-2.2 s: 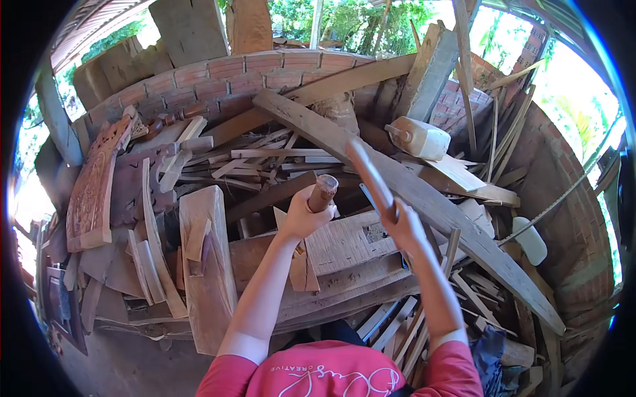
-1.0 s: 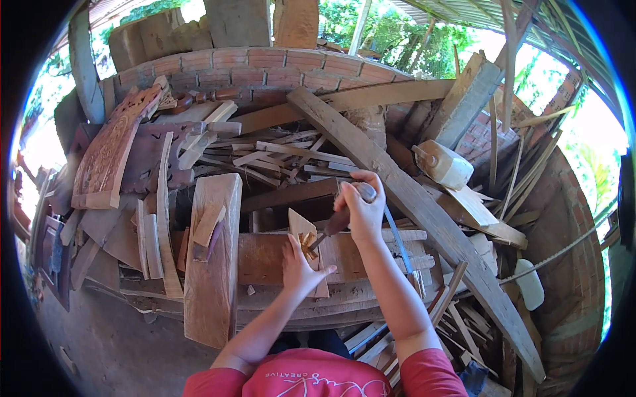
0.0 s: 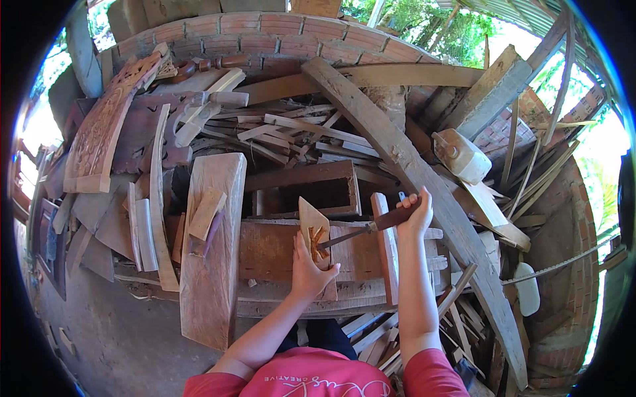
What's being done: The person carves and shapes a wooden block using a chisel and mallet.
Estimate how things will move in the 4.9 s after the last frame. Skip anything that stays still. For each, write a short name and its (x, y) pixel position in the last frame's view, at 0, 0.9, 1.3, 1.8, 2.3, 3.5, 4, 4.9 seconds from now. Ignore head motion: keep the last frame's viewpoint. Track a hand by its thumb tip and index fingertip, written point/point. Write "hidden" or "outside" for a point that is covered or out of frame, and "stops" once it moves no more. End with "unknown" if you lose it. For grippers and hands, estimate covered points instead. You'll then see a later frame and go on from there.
wooden-handled chisel: (384, 221) (378, 238) (356, 245) (348, 228) (355, 202) (371, 203) (371, 203) (377, 206)
wooden bar mallet: (387, 248) (387, 248) (387, 248) (387, 248) (387, 248) (581, 207) (468, 199) (572, 206)
small pointed wooden block: (318, 244) (319, 245) (319, 244) (318, 243) (323, 273) stops
left hand: (337, 267)/(299, 233) (338, 265)/(302, 232) (340, 265)/(302, 232) (337, 264)/(299, 230) (370, 224)/(363, 200) (389, 211)/(380, 200) (386, 211)/(379, 203) (390, 213)/(381, 206)
right hand: (424, 187)/(420, 198) (418, 200)/(419, 208) (366, 216)/(373, 220) (331, 200)/(345, 205) (346, 221)/(376, 166) (536, 252)/(518, 193) (464, 245)/(465, 194) (525, 230)/(504, 202)

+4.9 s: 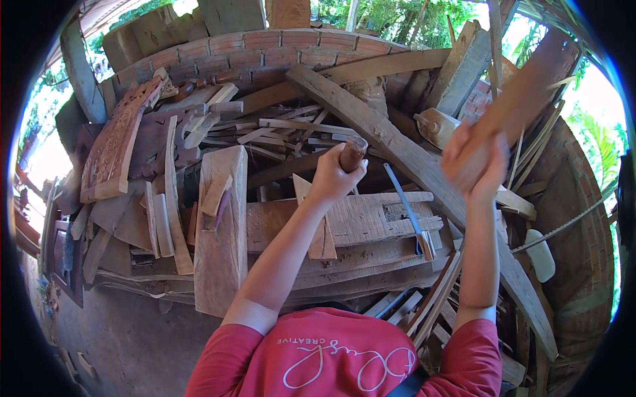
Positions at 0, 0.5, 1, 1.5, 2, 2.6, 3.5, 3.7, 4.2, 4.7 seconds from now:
wooden-handled chisel: (349, 160) (346, 158) (339, 162) (338, 166) (335, 167) (332, 177) (342, 172) (343, 173) (358, 180) (366, 185)
wooden bar mallet: (512, 109) (467, 110) (355, 119) (377, 186) (369, 218) stops
small pointed wooden block: (319, 228) (319, 228) (319, 228) (319, 228) (319, 228) (304, 212) stops
left hand: (360, 164)/(353, 160) (359, 165)/(351, 162) (352, 167)/(344, 162) (352, 170)/(345, 162) (351, 172)/(345, 164) (329, 223)/(297, 194) (325, 231)/(295, 198) (323, 232)/(293, 198) stops
right hand: (472, 140)/(451, 128) (449, 163)/(438, 138) (418, 178)/(416, 145) (385, 220)/(393, 213) (365, 189)/(382, 163) (338, 121)/(349, 123) (356, 127)/(365, 127) (358, 128)/(366, 126) (381, 139)/(388, 139) (405, 147)/(411, 146)

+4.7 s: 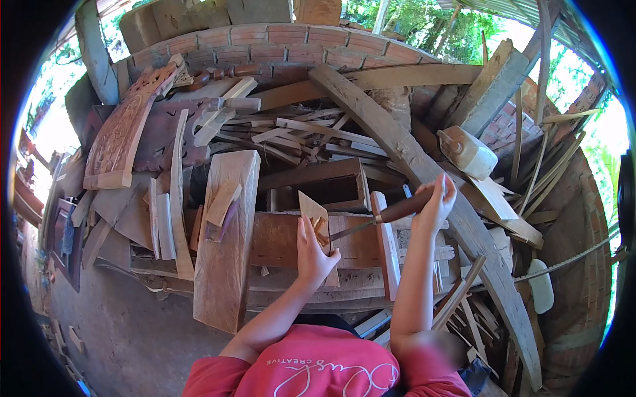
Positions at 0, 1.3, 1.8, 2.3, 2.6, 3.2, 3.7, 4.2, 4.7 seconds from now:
wooden-handled chisel: (390, 213) (347, 234) (349, 229) (351, 225) (350, 220) (343, 213) (366, 223) (372, 226) (376, 229)
wooden bar mallet: (386, 245) (386, 245) (386, 245) (386, 245) (382, 238) (435, 192) (451, 170) (560, 226) (559, 244)
small pointed wooden block: (319, 234) (321, 236) (316, 250) stops
left hand: (336, 250)/(304, 216) (338, 246)/(303, 213) (349, 228)/(332, 194) (373, 224)/(363, 222) (371, 224)/(360, 220) (367, 214)/(355, 215) (382, 228)/(377, 220) (386, 231)/(379, 221) (389, 236)/(383, 226)
right hand: (437, 179)/(444, 177) (356, 196)/(363, 191) (311, 213)/(331, 180) (385, 232)/(410, 202) (375, 285)/(403, 268) (428, 264)/(439, 241) (467, 276)/(474, 225) (492, 303)/(500, 246) (471, 311)/(481, 268)

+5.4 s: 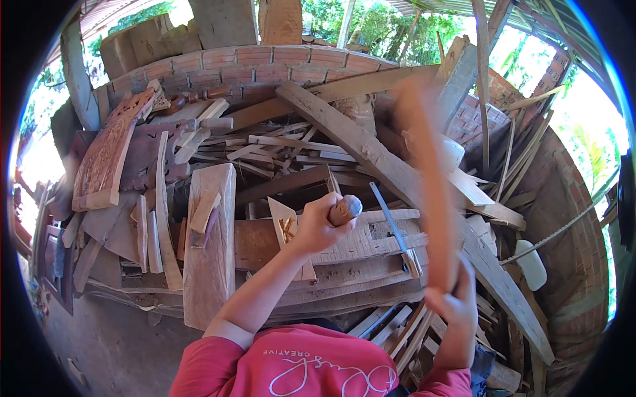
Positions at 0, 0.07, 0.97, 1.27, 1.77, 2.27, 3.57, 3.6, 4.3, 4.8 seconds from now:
wooden-handled chisel: (340, 214) (345, 216) (339, 223) (340, 223) (340, 224) (330, 224) (348, 264) (348, 265) (355, 242) (333, 218)
wooden bar mallet: (434, 189) (512, 199) (398, 209) (366, 239) (368, 238) (347, 218) stops
small pointed wooden block: (289, 234) (289, 234) (289, 234) (289, 234) (289, 234) (289, 234) (288, 245) (287, 245) (296, 245) (296, 245)
left hand: (353, 222)/(344, 209) (355, 224)/(347, 210) (352, 231)/(344, 215) (352, 232)/(345, 216) (354, 233)/(345, 217) (315, 233)/(313, 211) (288, 210)/(283, 215) (287, 210)/(283, 215) (277, 212)/(274, 220) (277, 211)/(275, 219)
right hand: (428, 291)/(433, 256) (447, 286)/(450, 247) (388, 271)/(397, 252) (366, 273)/(377, 269) (373, 256)/(390, 242) (326, 234)/(343, 182) (392, 278)/(386, 268) (392, 280)/(386, 270) (411, 228)/(400, 231) (354, 198)/(362, 190)

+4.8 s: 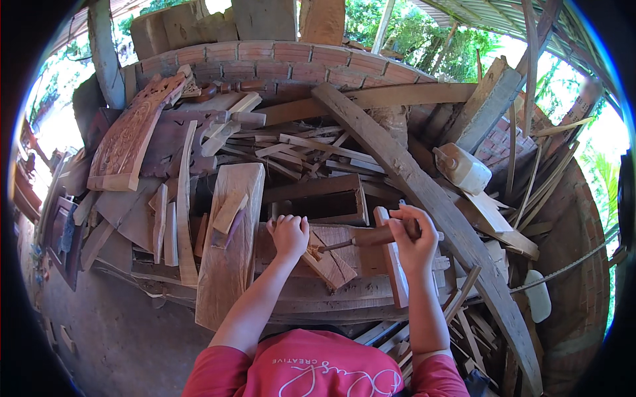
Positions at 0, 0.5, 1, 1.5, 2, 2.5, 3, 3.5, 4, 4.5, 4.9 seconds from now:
wooden-handled chisel: (366, 238) (359, 231) (357, 232) (350, 240) (339, 234) (346, 233) (354, 234) (355, 238) (366, 239) stops
wooden bar mallet: (393, 258) (393, 258) (393, 258) (393, 258) (393, 258) (388, 247) (392, 254) (400, 219) (528, 208) (442, 211) (393, 232)
left hand: (304, 219)/(300, 226) (303, 219)/(298, 226) (304, 219)/(299, 227) (304, 219)/(299, 227) (331, 242)/(335, 220) (360, 241)/(353, 231) (368, 242)/(358, 233) (367, 245)/(356, 236) (377, 248)/(368, 239) (371, 249)/(364, 240) (371, 253)/(363, 242)
right hand: (390, 220)/(399, 213) (370, 212)/(387, 209) (364, 213)/(384, 209) (336, 242)/(356, 230) (322, 244)/(344, 215) (384, 272)/(407, 255) (394, 292)/(404, 282) (427, 284)/(436, 250) (472, 283)/(465, 246) (430, 303)/(432, 258) (414, 296)/(421, 266)

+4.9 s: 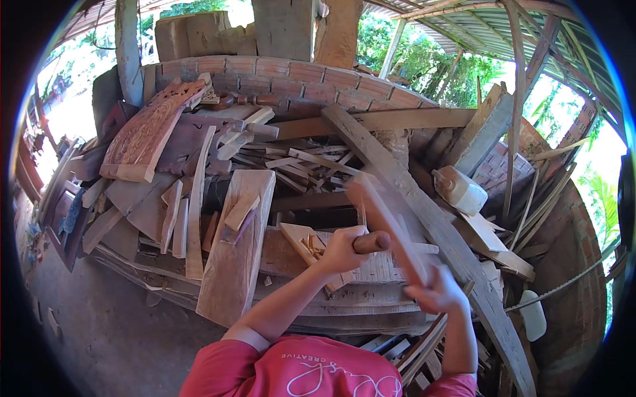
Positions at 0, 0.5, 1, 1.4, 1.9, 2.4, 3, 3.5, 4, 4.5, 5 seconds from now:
wooden-handled chisel: (365, 244) (357, 247) (358, 250) (349, 239) (360, 233) (360, 241) (354, 253) (360, 261) (363, 232) (361, 259) (359, 279)
wooden bar mallet: (392, 234) (386, 250) (376, 257) stops
small pointed wooden block: (314, 253) (314, 253) (314, 253) (314, 253) (329, 248) (332, 247) stops
left hand: (371, 254)/(364, 244) (367, 256)/(362, 245) (368, 260)/(362, 246) (340, 273)/(347, 235) (324, 267)/(321, 234) (329, 267)/(323, 240) stops
right hand: (410, 292)/(416, 267) (395, 280)/(403, 271) (376, 253)/(383, 238) (359, 233)/(357, 218) (383, 207)/(373, 204) (394, 240)/(385, 240) (384, 281)/(376, 278) (391, 294)/(382, 292) (401, 215)/(390, 228) (393, 291)/(385, 286) (383, 319)/(373, 303)

